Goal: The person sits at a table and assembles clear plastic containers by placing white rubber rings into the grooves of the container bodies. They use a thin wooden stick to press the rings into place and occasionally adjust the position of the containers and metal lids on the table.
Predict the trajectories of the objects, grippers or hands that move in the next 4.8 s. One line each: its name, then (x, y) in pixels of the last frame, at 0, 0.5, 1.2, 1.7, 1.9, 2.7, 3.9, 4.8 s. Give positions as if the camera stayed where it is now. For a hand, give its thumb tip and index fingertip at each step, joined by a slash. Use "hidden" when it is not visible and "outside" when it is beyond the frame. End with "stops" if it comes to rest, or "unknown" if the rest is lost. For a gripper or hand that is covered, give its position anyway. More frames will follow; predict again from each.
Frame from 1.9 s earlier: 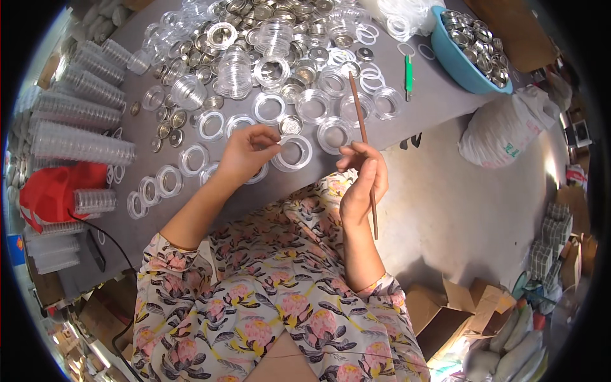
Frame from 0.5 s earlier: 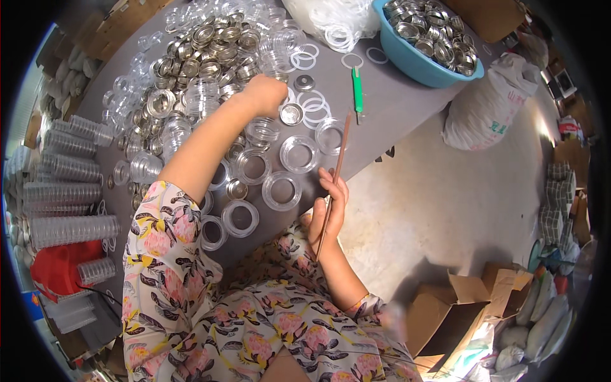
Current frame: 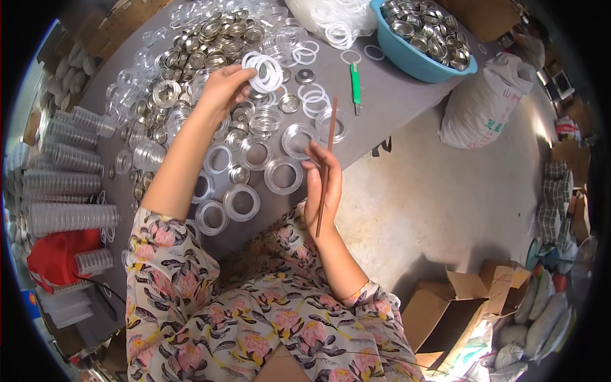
thin wooden stick: (327, 167) (303, 183) (326, 183) (320, 187) (337, 187) (334, 187) (365, 176) (351, 176)
bunch of white rubber rings: (263, 73) (279, 193) (310, 189) (302, 199) (324, 192) (323, 203) (356, 189) (350, 210)
white rubber ring: hidden hidden hidden (290, 179) (272, 154) hidden (284, 174) (284, 174)
white rubber ring: hidden hidden hidden hidden hidden hidden (350, 161) (334, 165)
left hand: (253, 71)/(255, 75) (250, 179)/(261, 177) (248, 169)/(254, 161) (272, 173)/(276, 166) (259, 157)/(259, 156) (290, 187)/(295, 178) (287, 144)/(288, 140) (321, 157)/(323, 149)
right hand: (313, 169)/(319, 146) (290, 178)/(288, 171) (315, 177)/(311, 174) (307, 182)/(306, 174) (329, 178)/(324, 172) (325, 179)/(318, 174) (364, 169)/(353, 157) (352, 169)/(342, 157)

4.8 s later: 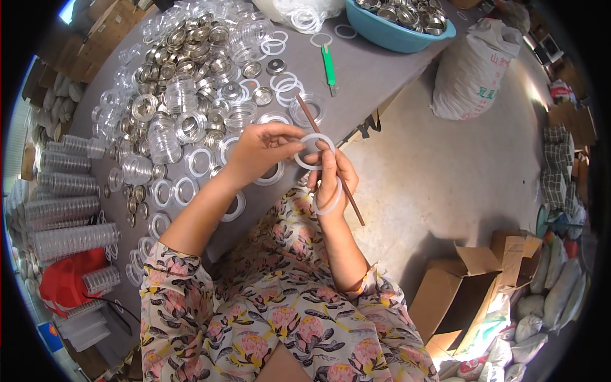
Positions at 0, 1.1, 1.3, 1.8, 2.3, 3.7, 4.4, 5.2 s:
thin wooden stick: (331, 159) (350, 157) (341, 160) (252, 204) (188, 252) (195, 271) (170, 252) (155, 253)
bunch of white rubber rings: (327, 194) (342, 198) (335, 203) (270, 244) (202, 275) hidden hidden hidden
white rubber ring: (313, 151) (306, 110) (306, 110) (306, 110) (306, 110) (306, 110) hidden hidden
clear plastic container: (242, 115) (240, 115) (231, 113) (194, 269) (158, 273) (166, 265) (182, 269) (185, 268)
left hand: (297, 143)/(299, 135) (242, 119)/(241, 111) (231, 119)/(231, 112) (203, 284)/(198, 277) (210, 288)/(198, 283) (171, 269)/(161, 267) (203, 275)/(167, 262) (204, 274)/(168, 261)
right hand: (330, 152)/(320, 141) (356, 156)/(338, 146) (347, 158)/(328, 151) (253, 203)/(247, 211) (177, 254)/(182, 253) (175, 267)/(184, 266) (155, 237)/(178, 266) (144, 255)/(173, 272)

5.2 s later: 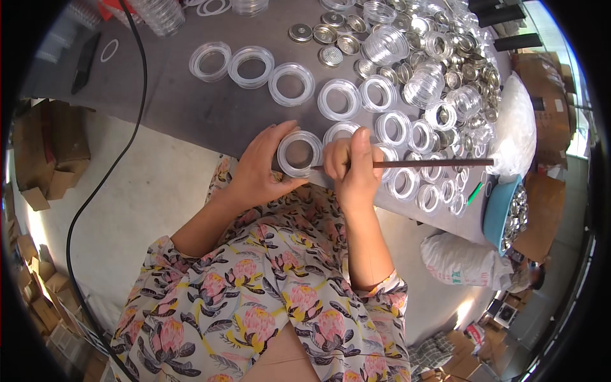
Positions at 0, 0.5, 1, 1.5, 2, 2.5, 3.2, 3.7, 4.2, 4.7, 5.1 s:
thin wooden stick: (399, 164) (394, 150) (404, 187) (417, 197) (390, 168) (396, 175) (413, 193) (429, 207) (403, 168) (422, 162) (415, 151)
clear plastic container: (291, 84) (291, 84) (293, 84) (306, 149) (304, 151) (304, 150) (308, 135) hidden hidden hidden hidden
clear plastic container: (251, 67) (251, 67) (251, 67) (251, 67) (251, 67) (251, 67) (251, 67) (310, 136) stops
left hand: (302, 181)/(292, 123) (304, 181)/(292, 123) (287, 109)/(295, 97) (284, 176)/(298, 166) (308, 179)/(309, 121) (309, 179)/(308, 122) (285, 134)/(282, 87) (288, 165)/(305, 159) (314, 170)/(315, 107) (315, 168)/(311, 108) (314, 166)/(309, 107)
right hand: (367, 127)/(348, 176) (359, 118)/(339, 166) (420, 159)/(375, 186) (439, 169)/(390, 196) (395, 137)/(351, 169) (380, 133)/(347, 184) (420, 156)/(375, 188) (454, 182)/(403, 201) (408, 133)/(364, 172) (393, 116)/(358, 170) (399, 104)/(363, 152)

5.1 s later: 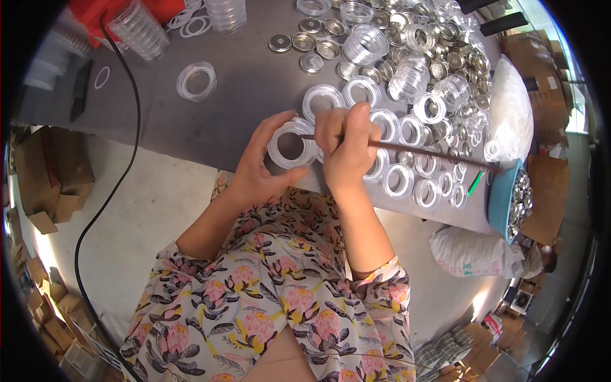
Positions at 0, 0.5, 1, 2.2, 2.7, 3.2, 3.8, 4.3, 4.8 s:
thin wooden stick: (393, 147) (386, 142) (410, 155) (402, 98) (396, 176) (422, 194) (406, 158) (413, 113) (440, 202)
clear plastic container: (197, 81) (197, 81) (197, 81) (197, 81) (197, 81) (277, 109) (297, 145) stops
left hand: (302, 173)/(291, 116) (304, 175)/(295, 119) (294, 176)/(288, 150) (304, 177)/(281, 118) (287, 166)/(269, 110) (261, 145)/(276, 138) (308, 176)/(297, 112) (310, 178)/(296, 116) (295, 114)/(307, 89)
right hand: (370, 103)/(343, 155) (382, 108)/(351, 158) (410, 117)/(375, 167) (338, 78)/(340, 143) (401, 134)/(353, 170) (445, 165)/(388, 185) (402, 120)/(364, 171) (369, 85)/(347, 153) (468, 178)/(413, 197)

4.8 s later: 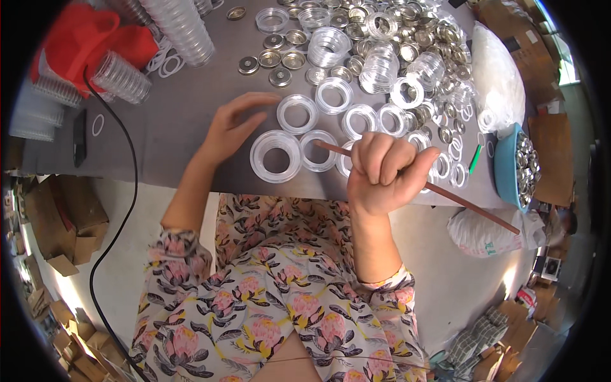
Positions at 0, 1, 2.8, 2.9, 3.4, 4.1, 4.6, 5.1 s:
thin wooden stick: (418, 182) (411, 164) (267, 182) (256, 195) (266, 124) (418, 181) (396, 158) (390, 157)
clear plastic container: (297, 114) (275, 145) hidden hidden hidden hidden hidden hidden
stack of clear plastic containers: hidden hidden (280, 149) (279, 150) (210, 141) (190, 93) stops
clear plastic container: (318, 151) (318, 151) (318, 151) (318, 151) (318, 151) (318, 151) (318, 168) (318, 168)
left hand: (270, 128)/(276, 102) (263, 175)/(272, 153) (293, 178)/(270, 129) (291, 181)/(269, 129) (231, 156)/(171, 134) (290, 167)/(284, 139) (314, 192)/(308, 182) (323, 190)/(316, 136)
right hand: (443, 151)/(389, 183) (421, 124)/(375, 176) (287, 162)/(284, 149) (279, 178)/(275, 156) (245, 134)/(239, 139) (425, 159)/(385, 180) (392, 136)/(363, 175) (387, 132)/(357, 168)

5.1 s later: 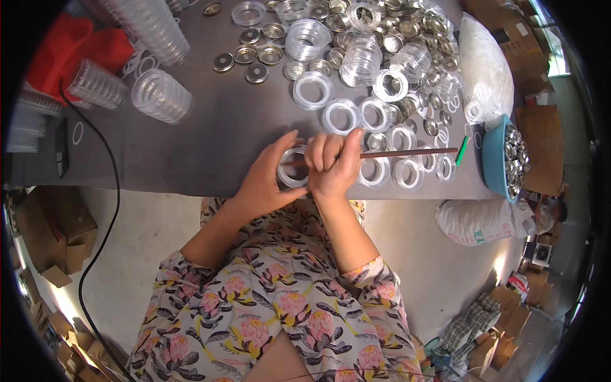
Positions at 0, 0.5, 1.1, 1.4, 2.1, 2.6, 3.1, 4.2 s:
thin wooden stick: (372, 155) (371, 146) (413, 201) (418, 201) (388, 163) (386, 140) (416, 182) (390, 175)
clear plastic container: (297, 167) (296, 168) (290, 152) hidden hidden hidden hidden hidden
clear plastic container: (312, 91) (312, 91) (304, 92) (296, 158) (299, 161) (298, 161) (298, 159) hidden
clear plastic container: (341, 117) (341, 117) (341, 117) (341, 117) (341, 117) (341, 117) (341, 117) (300, 161)
left hand: (304, 189)/(294, 134) (304, 189)/(291, 133) (295, 106)/(299, 100) (279, 178)/(284, 174) (305, 188)/(296, 135) (305, 188)/(297, 136) (301, 145)/(306, 113) (308, 191)/(303, 132)
right hand: (368, 129)/(338, 167) (351, 117)/(330, 161) (424, 173)/(377, 194) (436, 175)/(387, 197) (376, 124)/(346, 163) (365, 103)/(339, 148) (429, 157)/(388, 185) (385, 143)/(352, 185)

